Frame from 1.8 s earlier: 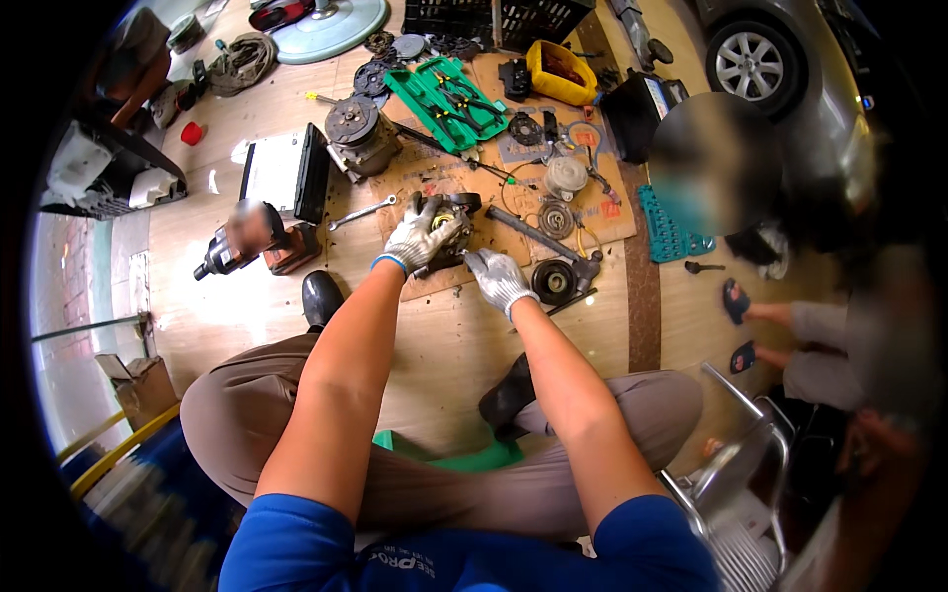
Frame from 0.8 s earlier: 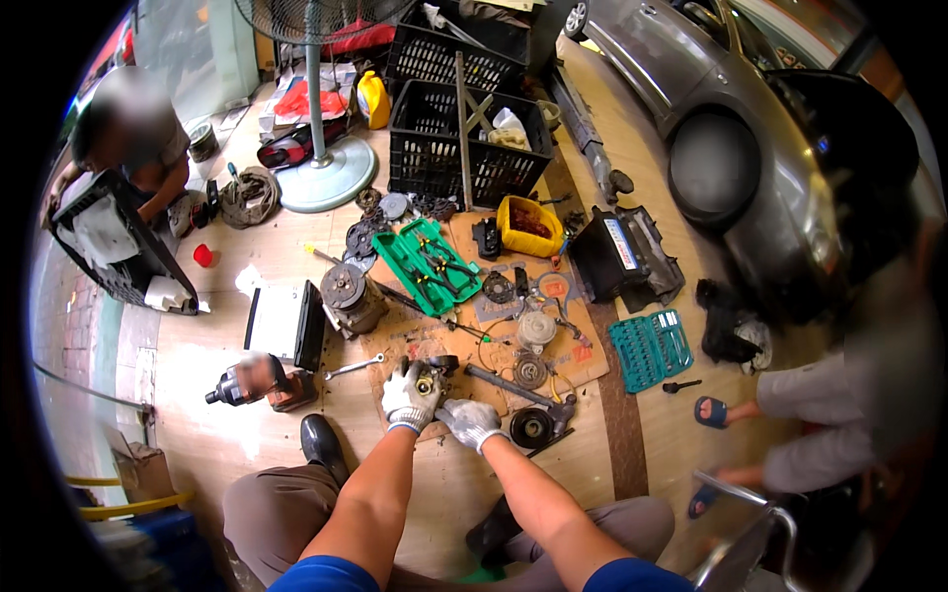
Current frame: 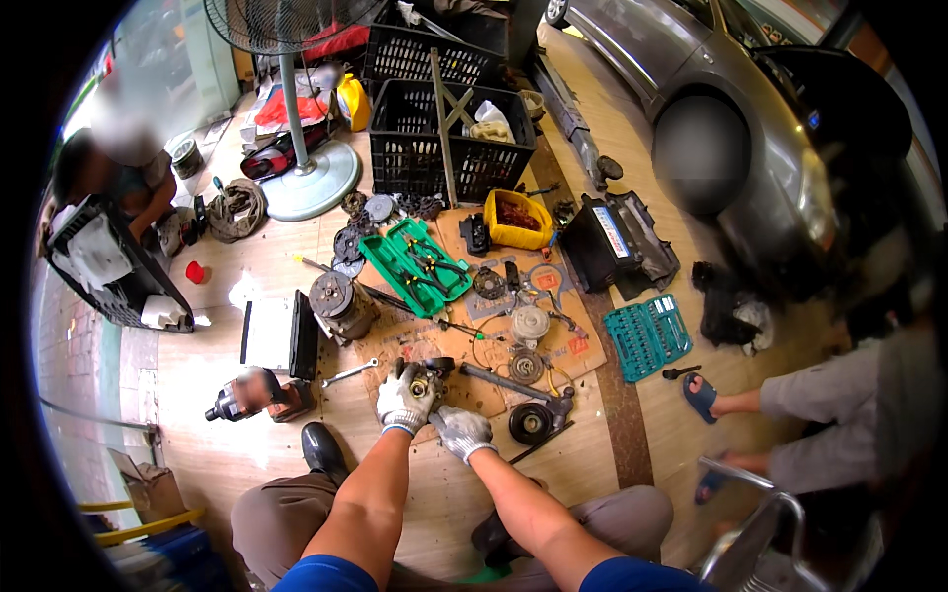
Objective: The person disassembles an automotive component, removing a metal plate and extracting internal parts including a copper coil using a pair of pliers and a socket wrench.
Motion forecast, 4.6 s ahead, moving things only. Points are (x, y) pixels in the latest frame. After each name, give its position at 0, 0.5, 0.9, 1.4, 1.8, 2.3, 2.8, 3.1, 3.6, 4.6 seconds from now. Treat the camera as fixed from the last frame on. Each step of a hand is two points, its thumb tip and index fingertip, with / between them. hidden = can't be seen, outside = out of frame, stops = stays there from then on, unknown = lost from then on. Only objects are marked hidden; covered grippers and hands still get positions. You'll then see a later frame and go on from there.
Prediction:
silver metal compressor body: (421, 389) (431, 389) (432, 393) (434, 399) (435, 401) (433, 401) (433, 400) (432, 399) (434, 401) (441, 397)
black ring-shaped copper clutch coil: (441, 366) (460, 393) (454, 423) stops
small silver socket wrench: (434, 417) (422, 422) (442, 424) (454, 383) (453, 381) (453, 385) (449, 382) (447, 381) (447, 383) hidden
left hand: (432, 385)/(416, 365) (441, 401)/(431, 362) (444, 407)/(405, 368) (443, 392)/(419, 369) (446, 397)/(419, 372) (444, 398)/(417, 372) (443, 392)/(418, 371) (444, 392)/(418, 370) (440, 391)/(419, 373) (452, 397)/(426, 376)
right hand: (430, 415)/(441, 419) (417, 420)/(421, 421) (440, 428)/(444, 432) (459, 388)/(461, 383) (460, 381)/(465, 374) (458, 387)/(466, 381) (450, 384)/(465, 383) (448, 383)/(465, 384) (451, 387)/(466, 386) (441, 374)/(450, 371)

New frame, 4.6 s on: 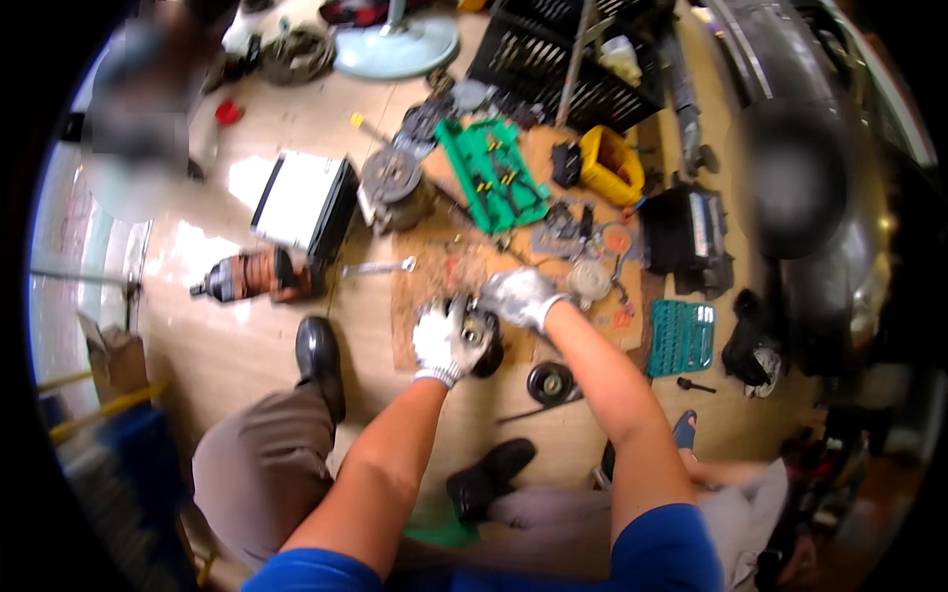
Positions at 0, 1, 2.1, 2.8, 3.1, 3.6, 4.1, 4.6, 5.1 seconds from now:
small silver socket wrench: hidden (465, 301) (463, 299) (466, 305) (468, 302) (467, 302) (468, 302) (468, 303) (482, 353)
right hand: (482, 304)/(491, 303) (473, 314)/(475, 311) (463, 310)/(468, 304) (466, 310)/(474, 311) (470, 310)/(473, 301) (469, 309)/(475, 302) (468, 308)/(473, 299) (473, 302)/(474, 294) (484, 359)/(488, 351)

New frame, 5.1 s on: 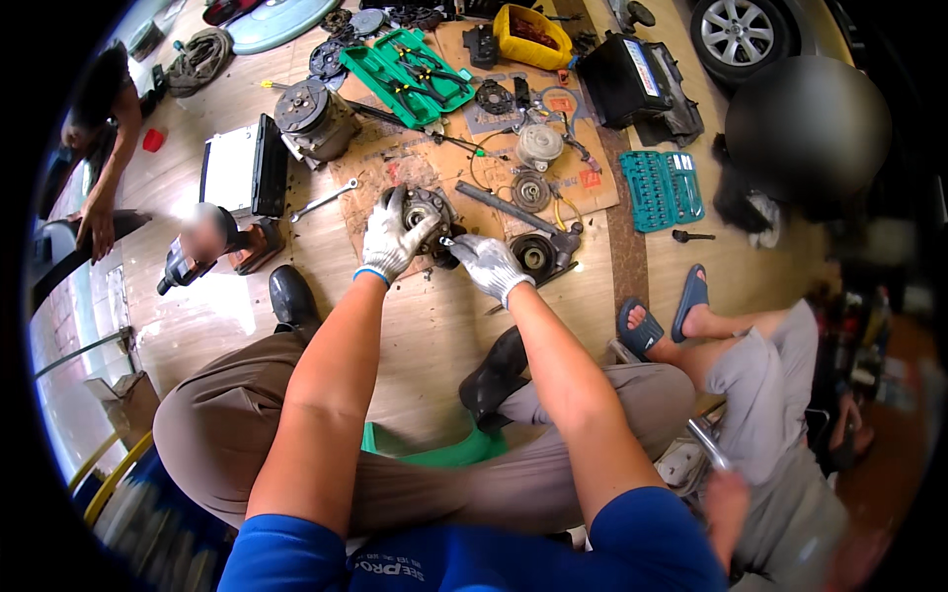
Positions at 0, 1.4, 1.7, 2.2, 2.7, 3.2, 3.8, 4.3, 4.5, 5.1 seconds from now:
left hand: (436, 217)/(399, 186) (448, 214)/(424, 185) (447, 213)/(424, 187) (449, 214)/(424, 189) (447, 220)/(423, 188) (442, 223)/(414, 188) stops
right hand: (450, 247)/(456, 241) (448, 247)/(450, 252) (447, 250)/(449, 256) (446, 250)/(448, 256) (435, 253)/(441, 255) (423, 259)/(430, 258) (465, 240)/(464, 253) (453, 233)/(457, 236) (450, 231)/(453, 234) (445, 230)/(447, 244)

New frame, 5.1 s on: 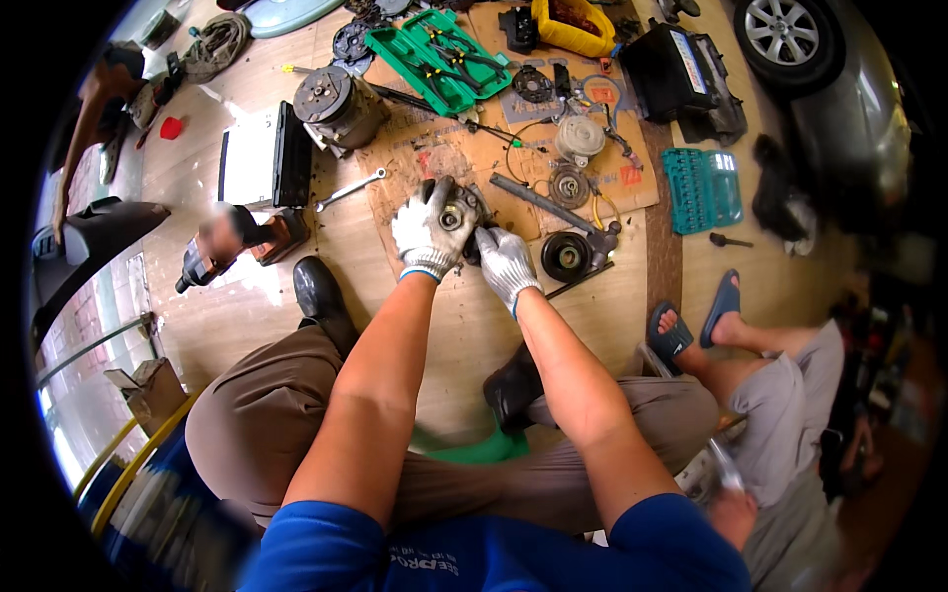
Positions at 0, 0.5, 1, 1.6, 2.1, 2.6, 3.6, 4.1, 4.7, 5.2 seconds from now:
black ring-shaped copper clutch coil: (474, 249) (474, 249) (474, 249) (474, 249) (474, 249) (474, 249) (494, 208) stops
small silver socket wrench: (483, 226) (481, 228) (493, 207) (480, 197) (474, 193) (473, 212) (471, 250) (463, 244) (468, 255) (463, 254)
left hand: (467, 213)/(445, 180) (467, 215)/(446, 182) (469, 215)/(449, 182) (473, 214)/(452, 180) (473, 214)/(452, 180) (473, 222)/(445, 179) (455, 191)/(443, 167) (472, 234)/(457, 187) (471, 240)/(458, 186) (464, 223)/(464, 186)
right hand: (478, 227)/(480, 239) (478, 229)/(478, 242) (490, 207)/(486, 216) (478, 200)/(487, 203) (474, 197)/(486, 199) (501, 158)/(496, 159) (470, 254)/(470, 260) (457, 255)/(458, 252) (462, 257)/(456, 268) (462, 251)/(455, 272)

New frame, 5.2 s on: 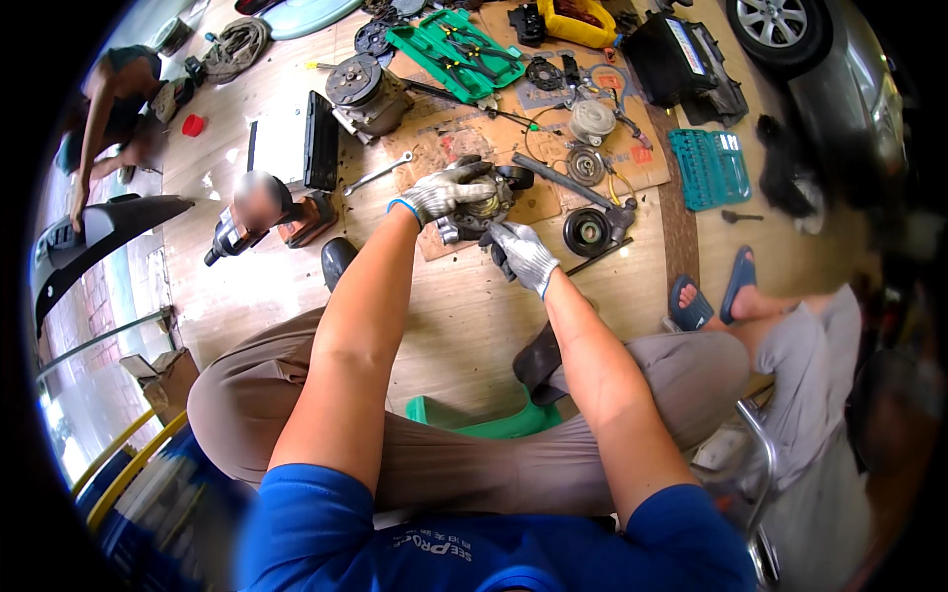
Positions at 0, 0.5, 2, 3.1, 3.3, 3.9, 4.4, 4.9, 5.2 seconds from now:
small silver socket wrench: (490, 226) (488, 223) hidden hidden hidden hidden (542, 233) (549, 228) (554, 225)
left hand: (491, 195)/(487, 165) (501, 207)/(485, 168) (481, 178)/(478, 155) (497, 204)/(496, 172) (497, 205)/(496, 173) (491, 137)/(474, 81) (403, 233)/(393, 134) (365, 215)/(397, 89) (352, 191)/(365, 88)
right hand: (489, 223)/(483, 245) (482, 218)/(470, 236) (471, 213)/(465, 227) (456, 233)/(446, 249) (453, 234)/(439, 245) (506, 196)/(488, 203) (521, 243)/(521, 245) (525, 194)/(520, 162) (540, 188)/(547, 170)

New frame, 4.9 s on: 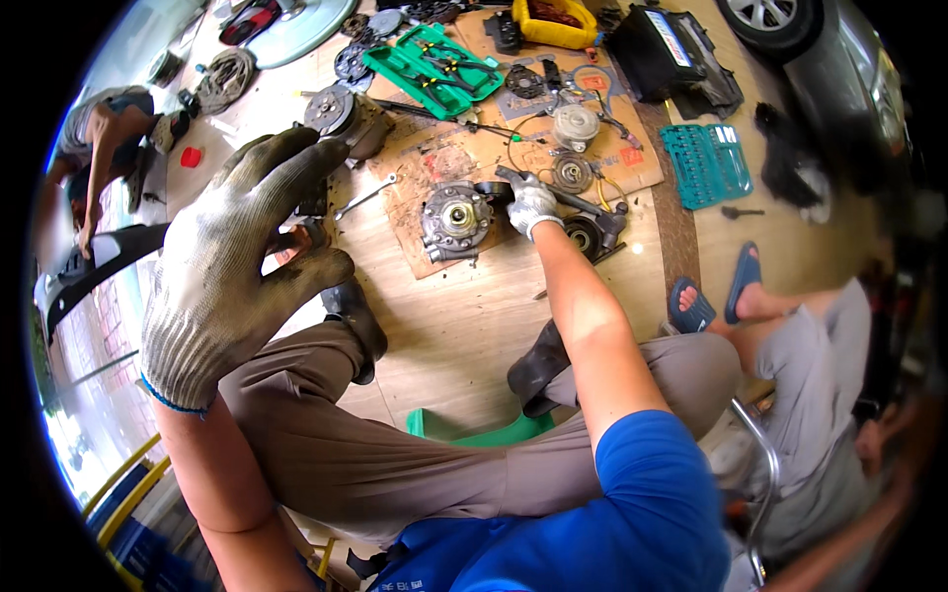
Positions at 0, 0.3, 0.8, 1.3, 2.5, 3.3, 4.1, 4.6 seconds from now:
black ring-shaped copper clutch coil: (495, 194) (508, 185) (504, 197) (481, 220) (454, 218) stops
left hand: (314, 265)/(325, 146) (301, 244)/(299, 150) (323, 249)/(304, 152) (294, 220)/(284, 154) (365, 235)/(356, 163) (403, 223)/(389, 156) (371, 209)/(369, 140) (350, 214)/(351, 139)
right hand: (513, 206)/(506, 174) (526, 199)/(533, 180) (527, 189)/(533, 176) (473, 189)/(498, 185) (476, 208)/(485, 199) (474, 206)/(504, 196) (624, 163)/(651, 154) (628, 191)/(637, 193)

